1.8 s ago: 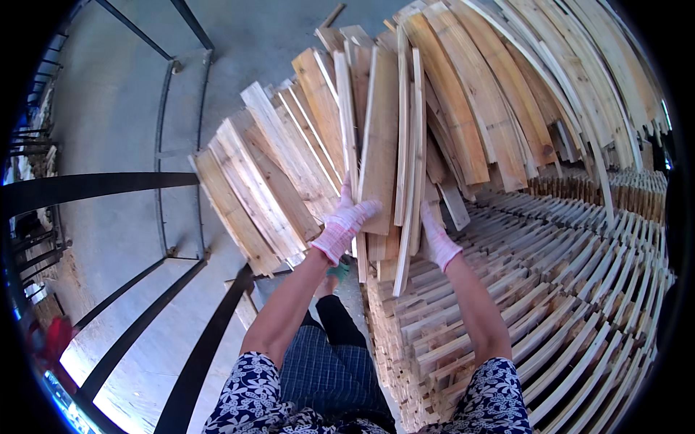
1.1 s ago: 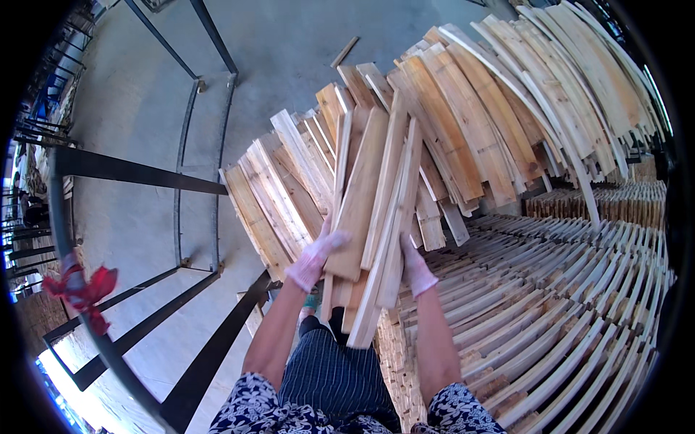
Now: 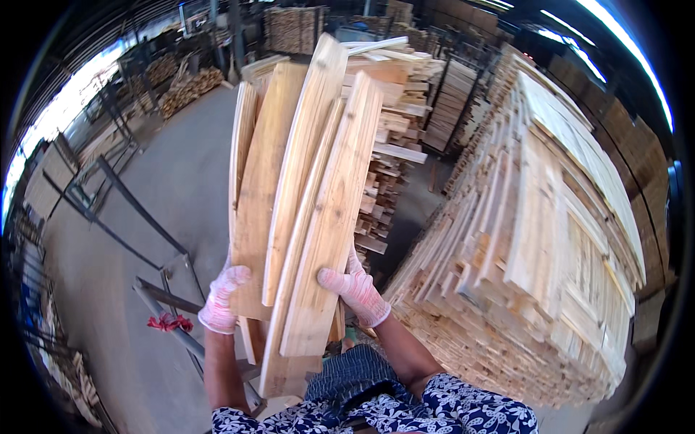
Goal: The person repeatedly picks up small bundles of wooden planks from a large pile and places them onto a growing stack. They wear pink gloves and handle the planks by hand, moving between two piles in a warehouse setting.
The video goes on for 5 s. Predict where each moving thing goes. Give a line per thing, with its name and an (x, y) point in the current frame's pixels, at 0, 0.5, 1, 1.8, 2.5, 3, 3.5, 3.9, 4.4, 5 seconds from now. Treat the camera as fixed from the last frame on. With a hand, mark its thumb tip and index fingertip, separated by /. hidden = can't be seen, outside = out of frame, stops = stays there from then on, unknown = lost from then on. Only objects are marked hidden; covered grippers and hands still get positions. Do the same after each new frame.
bundle of wooden planks: (299, 212) (523, 227) (610, 348) (610, 343) (607, 335) (613, 333) (616, 329) (619, 316) (578, 273) (615, 326)
left hand: (235, 276)/(246, 261) (367, 223)/(390, 209) (629, 304)/(615, 295) (624, 301)/(614, 259) (629, 325)/(628, 301) (584, 248)/(583, 219) (569, 238)/(565, 217) (567, 228)/(560, 207) (519, 172)/(498, 167) (571, 198)/(572, 172)
right hand: (321, 270)/(331, 229) (511, 363)/(521, 257) (632, 364)/(627, 333) (627, 344)/(626, 332) (628, 322)/(627, 318) (626, 324)/(630, 314) (609, 322)/(624, 294) (616, 314)/(629, 286) (580, 246)/(586, 233) (608, 320)/(625, 306)

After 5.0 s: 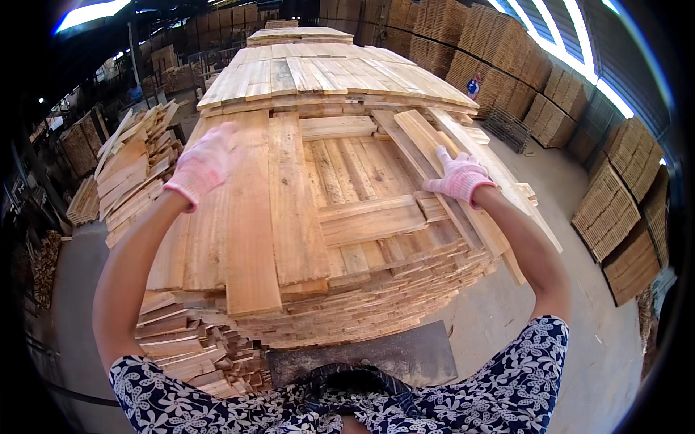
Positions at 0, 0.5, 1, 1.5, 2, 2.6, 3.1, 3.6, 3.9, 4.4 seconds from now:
bundle of wooden planks: (451, 179) (477, 188) (481, 189) (462, 180) (422, 185) (391, 191) (367, 194) (397, 189) (381, 186) (383, 185)
left hand: (238, 145)/(230, 123) (492, 191)/(469, 170) (481, 177)/(460, 156) (458, 155)/(442, 135) (351, 130)/(338, 114) (289, 140)/(277, 109) (188, 188)/(177, 178) (161, 200)/(173, 198) (170, 202)/(168, 195) (176, 207)/(166, 195)
right hand: (430, 183)/(446, 153) (479, 162)/(483, 142) (505, 158)/(503, 141) (510, 193)/(506, 167) (503, 173)/(493, 137) (381, 179)/(396, 150) (346, 169)/(367, 148) (415, 157)/(426, 134) (403, 163)/(413, 138) (390, 144)/(388, 143)

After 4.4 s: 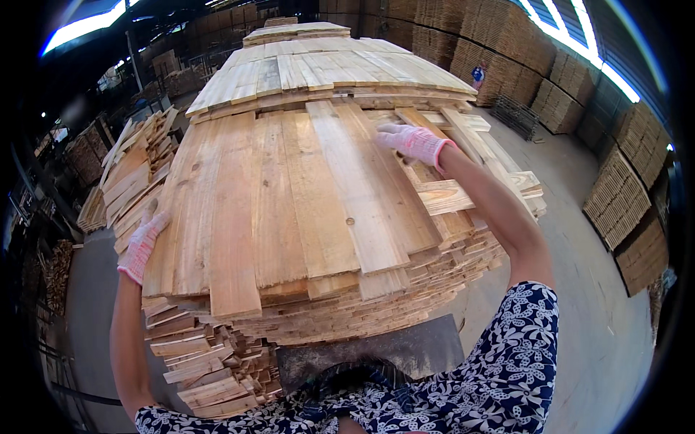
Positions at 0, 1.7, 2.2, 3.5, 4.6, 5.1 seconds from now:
bundle of wooden planks: (375, 179) (289, 176) hidden hidden hidden hidden
small bundle of wooden planks: hidden (171, 333) (171, 333) (176, 332) (176, 362) (114, 332)
left hand: (166, 214)/(159, 202) (171, 220)/(161, 201) (225, 338)/(231, 336) (200, 336)/(199, 353) (215, 373)/(222, 372) (154, 370)/(150, 364)
right hand: (378, 135)/(380, 134) (334, 98)/(338, 84) (126, 292)/(127, 286) (217, 331)/(226, 331) (205, 358)/(218, 351) (143, 344)/(148, 320)

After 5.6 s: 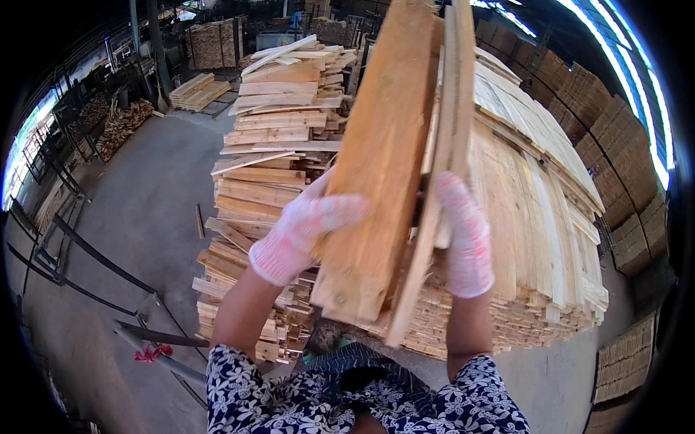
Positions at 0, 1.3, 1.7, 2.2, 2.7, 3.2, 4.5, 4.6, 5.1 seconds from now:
small bundle of wooden planks: (396, 174) (499, 217) (496, 222) (491, 210) (475, 221) (467, 176) (545, 294) (538, 298) (514, 284)
wooden plank: hidden (548, 234) (548, 234) (548, 234) (548, 234) (552, 244) (520, 189) (516, 183) (501, 133)
left hand: (364, 208)/(363, 166) (525, 203)/(484, 173) (501, 193)/(478, 156) (500, 219)/(480, 178) (499, 210)/(488, 173) (515, 168)/(500, 127) (513, 298)/(536, 300) (512, 300)/(535, 304) (505, 301)/(521, 286)
right hand: (444, 179)/(439, 164) (505, 178)/(498, 171) (570, 200)/(557, 203) (578, 257)/(583, 242) (566, 224)/(567, 213) (537, 210)/(544, 194) (515, 200)/(513, 166) (514, 199)/(512, 165) (505, 153)/(499, 120)

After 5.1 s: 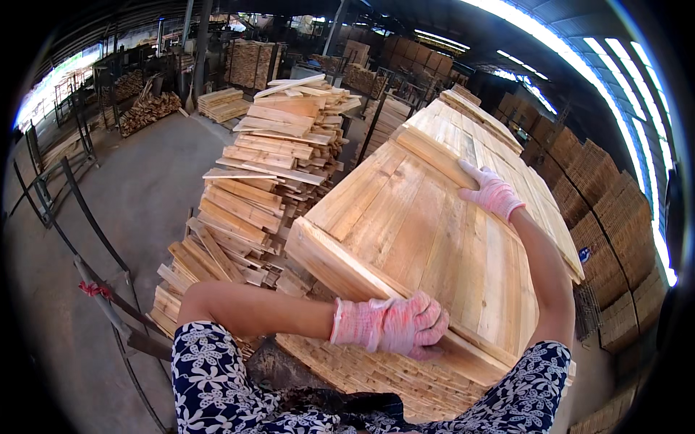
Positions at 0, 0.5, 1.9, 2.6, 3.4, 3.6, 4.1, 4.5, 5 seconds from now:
small bundle of wooden planks: (391, 309) (380, 314) (445, 243) (430, 242) (434, 246) (435, 247) (437, 249) hidden hidden
wooden plank: (462, 179) (442, 183) (445, 185) (445, 185) hidden hidden hidden hidden hidden
left hand: (422, 351)/(441, 336) (420, 357)/(439, 344) (442, 284)/(487, 282) (440, 280)/(461, 245) (269, 365)/(269, 356) (256, 358)/(256, 351) (223, 294)/(218, 281) (224, 252)/(222, 239) (246, 206)/(248, 202)
right hand: (460, 199)/(462, 165) (436, 190)/(436, 166) (504, 315)/(509, 267) (478, 301)/(485, 253) (272, 343)/(267, 325) (245, 319)/(244, 310) (207, 225)/(208, 227) (241, 198)/(245, 200) (295, 186)/(300, 188)

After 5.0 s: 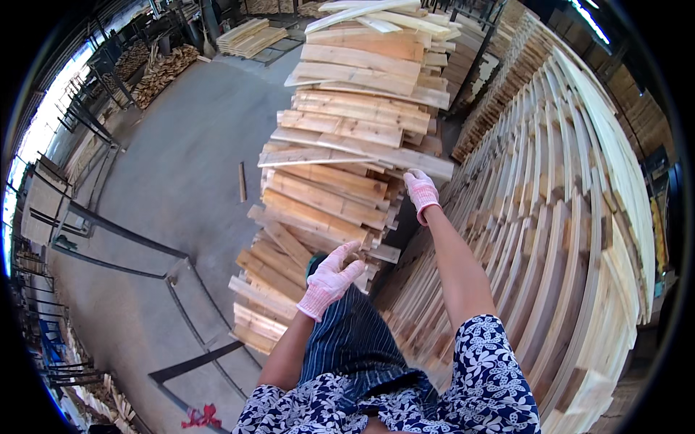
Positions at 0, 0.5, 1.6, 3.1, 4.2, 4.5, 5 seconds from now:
bunch of loose pale planks: (364, 43) (364, 43) (371, 41) (353, 120) (352, 170) stops
left hand: (361, 264)/(356, 244) (367, 183)/(362, 172) (384, 14)/(370, 11) (351, 66)/(331, 55) (374, 138)/(368, 133) stops
right hand: (402, 173)/(405, 171) (415, 92)/(429, 88) (404, 56)/(410, 61) (390, 79)/(396, 70) (388, 114)/(390, 106) (421, 50)/(425, 53) (414, 52)/(418, 56)

